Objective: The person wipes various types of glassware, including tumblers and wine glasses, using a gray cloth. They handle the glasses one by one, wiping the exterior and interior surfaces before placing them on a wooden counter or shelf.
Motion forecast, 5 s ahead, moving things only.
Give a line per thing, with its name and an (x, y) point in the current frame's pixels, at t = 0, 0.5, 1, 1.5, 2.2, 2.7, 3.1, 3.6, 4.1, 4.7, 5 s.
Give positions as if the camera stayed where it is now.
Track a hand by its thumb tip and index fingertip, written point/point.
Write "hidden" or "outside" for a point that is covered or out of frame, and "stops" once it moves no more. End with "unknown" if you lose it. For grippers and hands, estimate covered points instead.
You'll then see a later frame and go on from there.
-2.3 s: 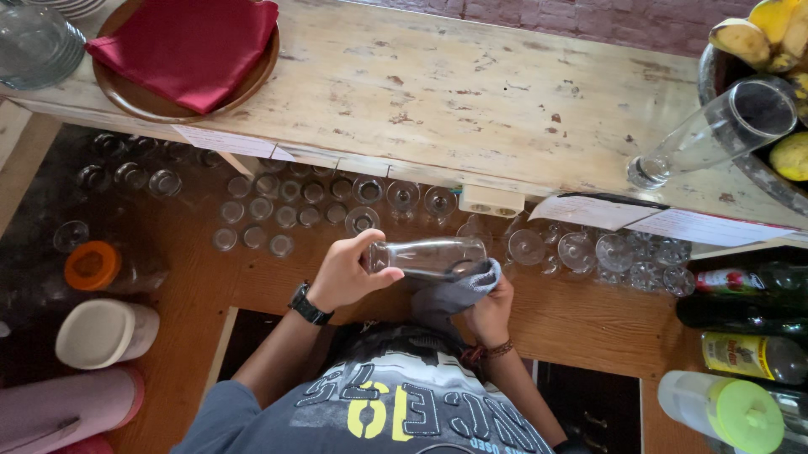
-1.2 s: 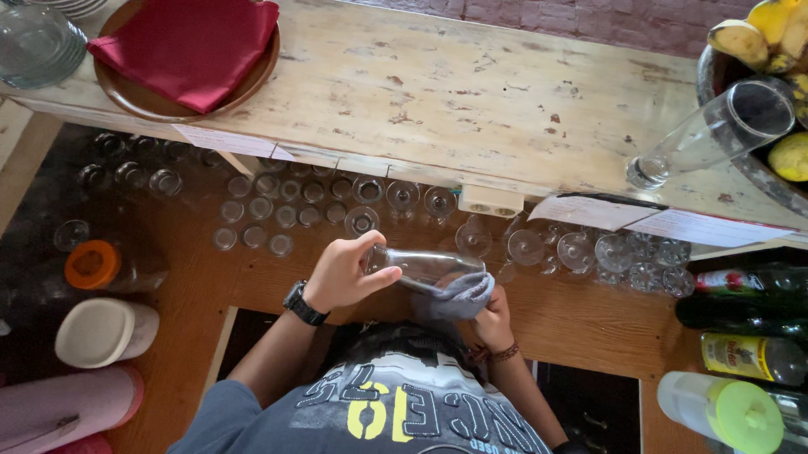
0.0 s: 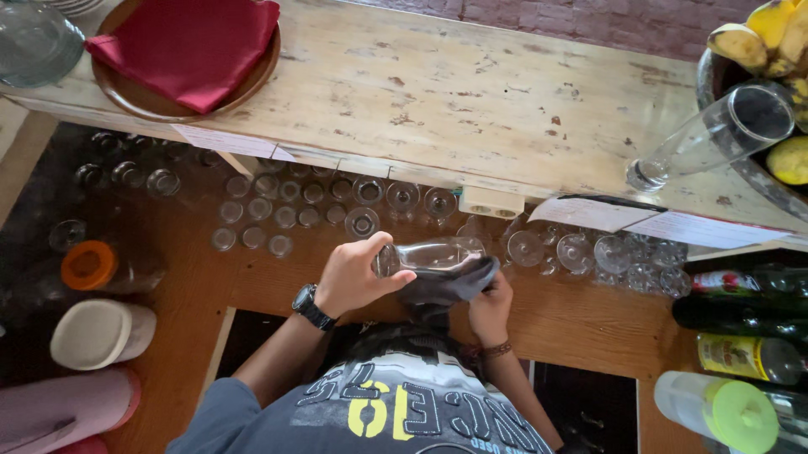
left hand: (414, 276)/(392, 245) (408, 278)/(392, 248) (411, 276)/(390, 250) (408, 272)/(388, 247) (414, 286)/(397, 250) (400, 293)/(395, 253) (401, 287)/(380, 252) (390, 252)/(375, 259) (387, 250)/(373, 256) (393, 260)/(378, 254) (405, 272)/(384, 253)
right hand: (461, 280)/(468, 268) (469, 306)/(462, 286) (465, 290)/(467, 272) (459, 283)/(467, 270) (473, 296)/(471, 285) (472, 288)/(466, 278) (467, 292)/(461, 284) (452, 296)/(450, 289) (455, 283)/(466, 270) (456, 295)/(453, 285) (460, 285)/(461, 273)

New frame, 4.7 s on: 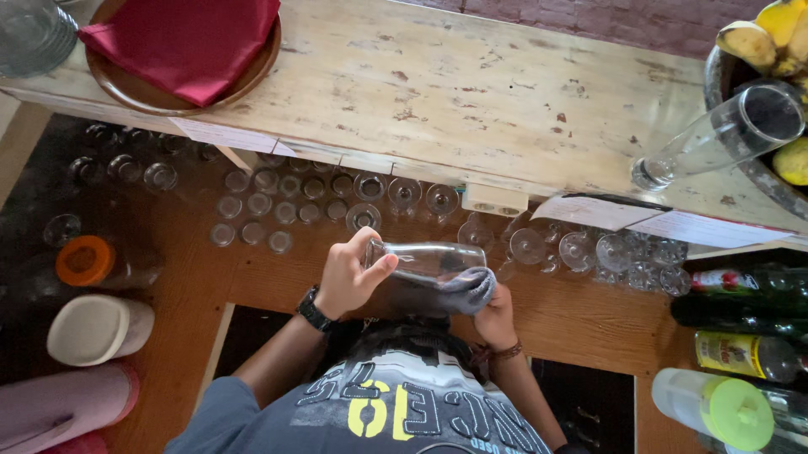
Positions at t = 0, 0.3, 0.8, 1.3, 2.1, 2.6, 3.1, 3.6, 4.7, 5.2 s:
tall clear beer glass: (428, 261) (433, 258) (433, 261) (434, 262) (441, 286) (443, 282) (444, 279) (391, 277) (165, 200) (175, 179)
gray cloth: (457, 293) (455, 288) (453, 284) (461, 284) (449, 307) (457, 292) (462, 289) (441, 288) (430, 295) (430, 294)
left hand: (395, 257)/(379, 251) (407, 269)/(386, 250) (415, 286)/(395, 248) (420, 290)/(399, 251) (421, 293)/(408, 258) (409, 257)/(394, 266) (408, 258)/(397, 270) (365, 260)/(356, 256) (185, 206)/(158, 192) (210, 198)/(197, 181)
right hand: (457, 292)/(454, 283) (462, 283)/(463, 270) (462, 280)/(470, 262) (486, 275)/(474, 258) (467, 291)/(470, 277) (476, 287)/(477, 268) (501, 272)/(482, 257) (450, 286)/(445, 277) (435, 288)/(431, 289) (437, 287)/(433, 285)

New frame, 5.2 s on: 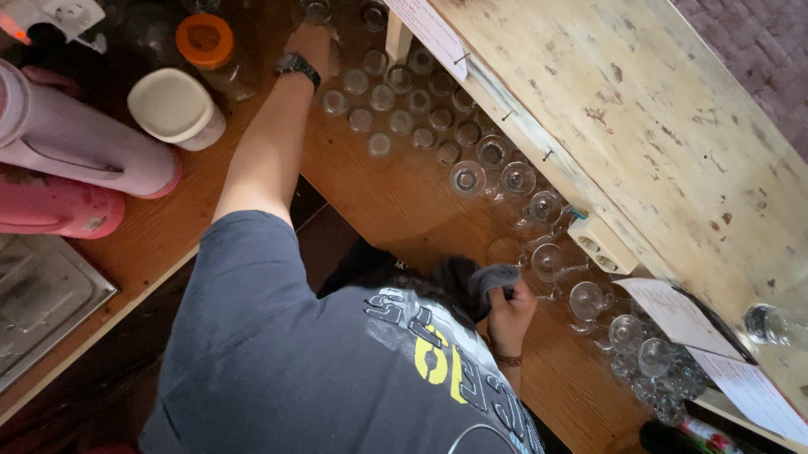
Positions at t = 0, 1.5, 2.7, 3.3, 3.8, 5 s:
tall clear beer glass: (321, 23) (352, 35) (330, 39) stops
tall clear beer glass: (781, 327) (781, 327) (781, 327) outside outside (480, 270)
gray cloth: (482, 284) (482, 282) (551, 300) (550, 307) (549, 305) (485, 299)
left hand: (334, 62)/(333, 38) (363, 47)/(347, 32) (556, 325)/(553, 309) outside outside (464, 272)/(508, 247)
right hand: (493, 282)/(491, 278) (493, 285)/(493, 279) (541, 300)/(568, 289) (556, 317)/(580, 301) (552, 314)/(578, 296) (496, 305)/(483, 303)

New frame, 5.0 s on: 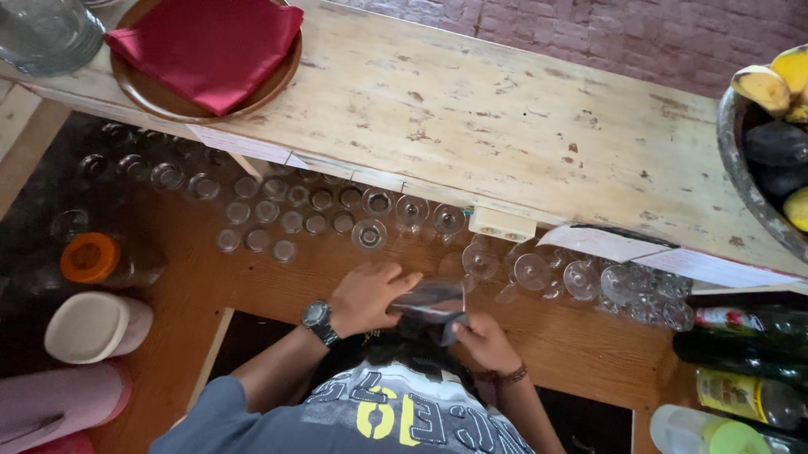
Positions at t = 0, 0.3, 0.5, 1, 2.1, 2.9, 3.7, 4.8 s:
tall clear beer glass: (423, 300) (427, 299) (430, 290) (415, 297) (411, 294) (410, 295) (428, 295) (402, 303)
gray cloth: (438, 323) (434, 322) (447, 315) (450, 315) (442, 312) (420, 309) (443, 304) (413, 317)
left hand: (398, 314)/(420, 272) (398, 312)/(423, 271) (410, 313)/(418, 262) (413, 322)/(418, 272) (417, 316)/(417, 263) (416, 315)/(424, 253) (428, 318)/(433, 274) (404, 320)/(409, 284)
right hand: (449, 323)/(440, 327) (451, 323)/(440, 314) (466, 305)/(455, 301) (470, 294)/(453, 287) (459, 306)/(448, 287) (414, 331)/(407, 290) (435, 316)/(432, 293) (404, 324)/(395, 300)

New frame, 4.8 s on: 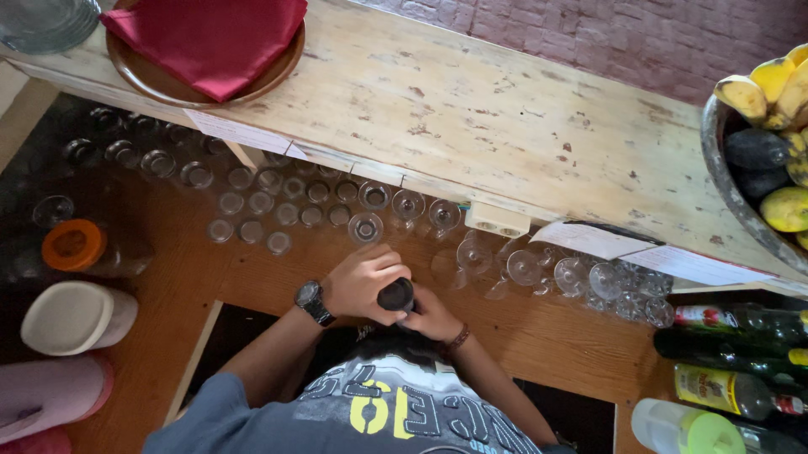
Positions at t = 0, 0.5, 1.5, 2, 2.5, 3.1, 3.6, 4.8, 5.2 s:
tall clear beer glass: (396, 296) (397, 287) (399, 288) (399, 287) (406, 292) (397, 292) (394, 290) (388, 281) (397, 277)
gray cloth: (407, 311) (412, 289) (420, 279) (425, 272) (417, 278) (411, 303) (415, 314) (411, 306) (417, 300)
left hand: (400, 312)/(405, 277) (407, 303)/(402, 267) (413, 305)/(408, 265) (415, 304)/(408, 265) (417, 311)/(414, 270) (409, 307)/(403, 270) (400, 303)/(395, 269) (394, 292)/(386, 257) (390, 280)/(378, 246)
right hand: (398, 318)/(388, 294) (392, 308)/(420, 262) (404, 302)/(422, 279) (406, 305)/(413, 284) (397, 322)/(399, 283) (399, 328)/(386, 296) (404, 326)/(386, 294) (441, 288)/(414, 277) (452, 277)/(431, 269)

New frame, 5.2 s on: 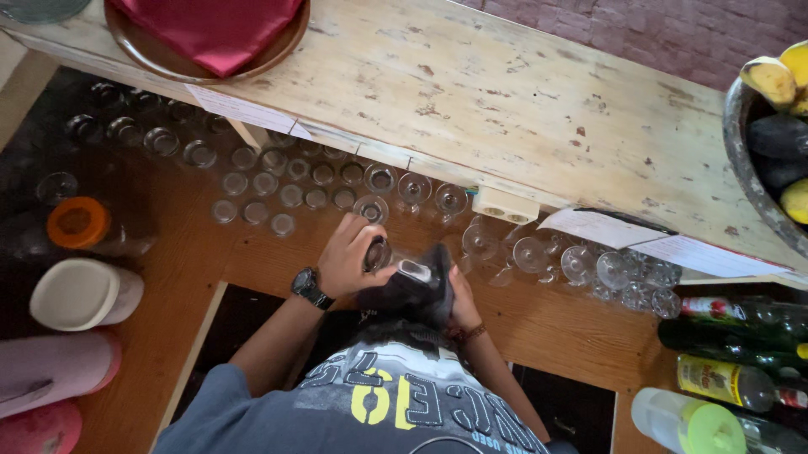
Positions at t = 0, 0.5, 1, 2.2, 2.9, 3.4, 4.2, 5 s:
gray cloth: (419, 289) (428, 285) (440, 269) (432, 290) (446, 279) (427, 294) stops
left hand: (393, 269)/(381, 234) (378, 254)/(369, 244) (374, 246)/(373, 269) (404, 259)/(389, 237) (401, 245)/(384, 244) (410, 263)/(392, 240) (414, 275)/(400, 247) (410, 275)/(406, 235)
right hand: (455, 267)/(434, 258) (453, 265)/(451, 247) (451, 282)/(450, 255) (469, 264)/(448, 262) (462, 278)/(465, 256) (460, 264)/(438, 265) (462, 268)/(445, 273) (440, 274)/(441, 278)

